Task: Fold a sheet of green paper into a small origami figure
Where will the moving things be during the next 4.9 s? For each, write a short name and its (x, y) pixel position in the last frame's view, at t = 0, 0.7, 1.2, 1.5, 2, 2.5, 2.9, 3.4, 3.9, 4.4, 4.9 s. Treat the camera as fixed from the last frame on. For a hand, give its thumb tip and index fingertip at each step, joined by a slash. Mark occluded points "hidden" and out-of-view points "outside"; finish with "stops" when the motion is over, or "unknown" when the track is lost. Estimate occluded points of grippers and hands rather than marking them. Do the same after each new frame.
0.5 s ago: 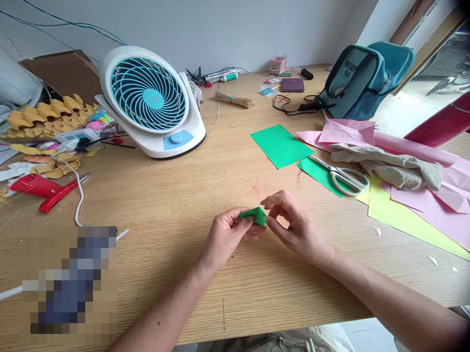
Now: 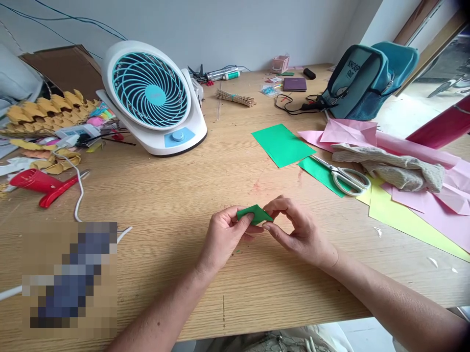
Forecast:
small folded green paper: (255, 215) (255, 217) (255, 224) (257, 230) (258, 228) (260, 223) stops
left hand: (260, 213)/(258, 215) (261, 216)/(258, 217) (265, 222)/(262, 224) (269, 229)/(262, 233) (266, 228)/(263, 232) (262, 229)/(266, 229) (266, 230)/(266, 230) (264, 227)/(266, 230) (264, 229)/(266, 230) (265, 231)/(265, 234) (270, 229)/(263, 232)
right hand: (264, 224)/(265, 215) (271, 220)/(266, 214) (275, 227)/(264, 227) (276, 231)/(263, 233) (273, 230)/(270, 230) (269, 220)/(274, 218) (268, 220)/(273, 214) (265, 224)/(266, 208) (263, 224)/(266, 208) (262, 225)/(265, 208) (262, 228)/(267, 223)

